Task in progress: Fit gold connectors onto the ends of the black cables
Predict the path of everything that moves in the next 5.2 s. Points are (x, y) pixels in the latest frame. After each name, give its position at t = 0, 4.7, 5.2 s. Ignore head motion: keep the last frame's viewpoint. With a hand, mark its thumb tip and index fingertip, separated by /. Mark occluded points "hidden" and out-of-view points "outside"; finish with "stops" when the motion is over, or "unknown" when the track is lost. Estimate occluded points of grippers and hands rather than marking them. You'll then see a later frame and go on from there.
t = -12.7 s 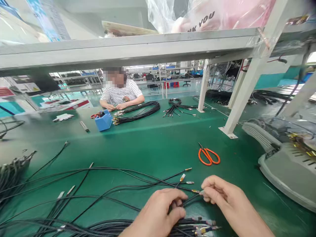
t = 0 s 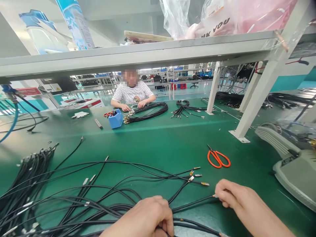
black cable with metal connector: (190, 204) (207, 189) (185, 194)
small piece of gold tape: hidden (249, 172) (232, 177)
left hand: outside (211, 194)/(209, 196) unknown
right hand: (219, 191)/(224, 204) (260, 184)/(249, 179) unknown

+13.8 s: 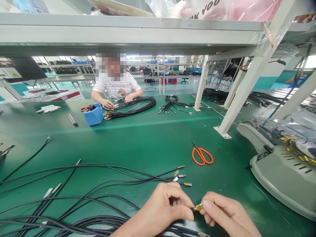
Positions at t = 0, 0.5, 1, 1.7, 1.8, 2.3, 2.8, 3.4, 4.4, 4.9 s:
left hand: (203, 219)/(198, 214) (197, 210)/(200, 216) (197, 210)/(199, 216) (195, 206)/(197, 218) (196, 205)/(197, 217) (197, 207)/(197, 216) (196, 208)/(197, 214) (197, 211)/(197, 215) (196, 207)/(196, 214) (196, 206)/(197, 212)
right hand: (202, 200)/(206, 222) (201, 203)/(204, 224) (201, 201)/(206, 224) (200, 198)/(201, 217) (200, 198)/(201, 217) (200, 197)/(203, 218) (201, 196)/(202, 217) stops

